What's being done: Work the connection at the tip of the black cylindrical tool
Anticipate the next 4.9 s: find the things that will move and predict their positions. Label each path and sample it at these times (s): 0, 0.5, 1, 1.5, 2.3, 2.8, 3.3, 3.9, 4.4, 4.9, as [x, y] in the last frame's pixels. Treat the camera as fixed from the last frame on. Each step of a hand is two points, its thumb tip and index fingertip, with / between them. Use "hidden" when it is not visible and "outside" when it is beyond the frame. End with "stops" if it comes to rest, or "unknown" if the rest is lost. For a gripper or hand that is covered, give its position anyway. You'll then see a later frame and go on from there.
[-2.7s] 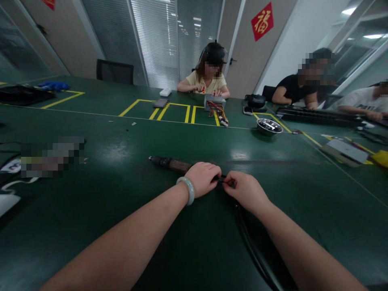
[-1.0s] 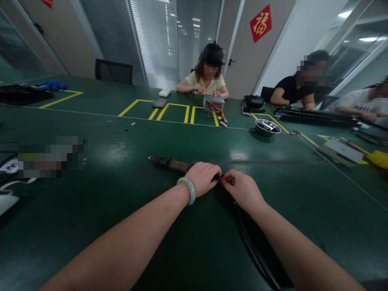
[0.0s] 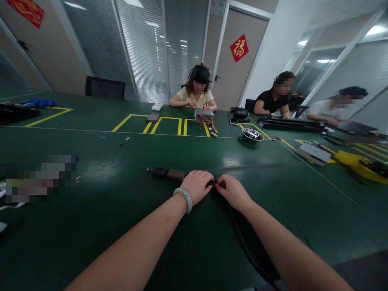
black cylindrical corded electric screwdriver: [180, 175] [180, 176] [181, 174] [181, 175] [181, 175] [182, 175] [263, 176] [277, 178] [301, 181] [301, 181]
left hand: [212, 186]/[213, 182] [210, 185]/[213, 183] [211, 184]/[213, 182] [212, 184]/[213, 182] [212, 184]/[213, 182] [211, 185]/[217, 177] [212, 186]/[218, 175] [214, 190]/[215, 179] [214, 190]/[216, 179] [211, 183]/[211, 176]
right hand: [218, 185]/[218, 187] [217, 183]/[217, 185] [217, 184]/[217, 186] [218, 184]/[218, 186] [217, 183]/[218, 186] [217, 181]/[219, 184] [297, 192]/[300, 196] unknown

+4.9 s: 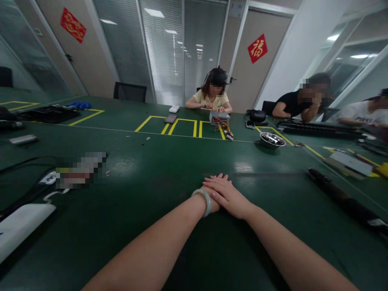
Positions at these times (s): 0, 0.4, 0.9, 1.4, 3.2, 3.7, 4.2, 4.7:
black cylindrical corded electric screwdriver: [343, 198] [343, 198] [343, 198] [343, 198] hidden [195, 183] stops
left hand: [229, 188]/[227, 181] [230, 191]/[232, 183] [233, 190]/[234, 180] [233, 186]/[234, 177] [232, 184]/[231, 169] [225, 176]/[226, 170] [234, 194]/[236, 182] [231, 194]/[233, 186]

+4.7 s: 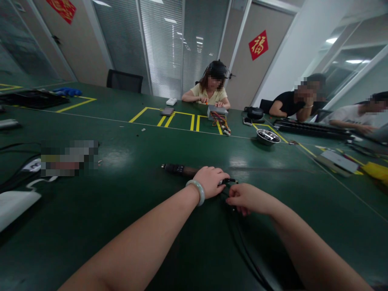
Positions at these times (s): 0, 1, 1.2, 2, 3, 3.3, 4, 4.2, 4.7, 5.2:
right hand: [228, 202]/[232, 203] [235, 180]/[236, 180] [234, 182]/[233, 182] [234, 188]/[233, 187] [233, 185]/[232, 185] [232, 185]/[231, 182] stops

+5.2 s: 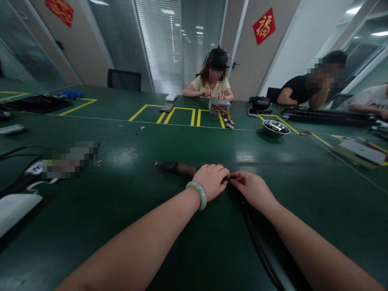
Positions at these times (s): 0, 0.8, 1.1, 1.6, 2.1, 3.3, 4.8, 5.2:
black cylindrical corded electric screwdriver: [190, 171] [188, 171] [188, 171] [189, 172] [189, 171] [188, 172] [323, 182] [344, 190]
right hand: [233, 181]/[230, 178] [232, 184]/[231, 183] [233, 184]/[231, 183] [233, 183]/[232, 183] [234, 183]/[233, 182] [232, 180]/[229, 179] [333, 185]/[341, 183] [215, 179]/[207, 166]

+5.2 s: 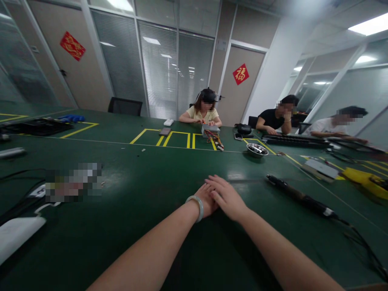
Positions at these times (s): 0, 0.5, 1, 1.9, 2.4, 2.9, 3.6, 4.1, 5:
black cylindrical corded electric screwdriver: [300, 196] [300, 196] [300, 196] [242, 193] [207, 191] [194, 188] [190, 187] [196, 186] [198, 187]
right hand: [212, 193]/[206, 183] [203, 200]/[196, 192] [209, 196]/[210, 180] unknown

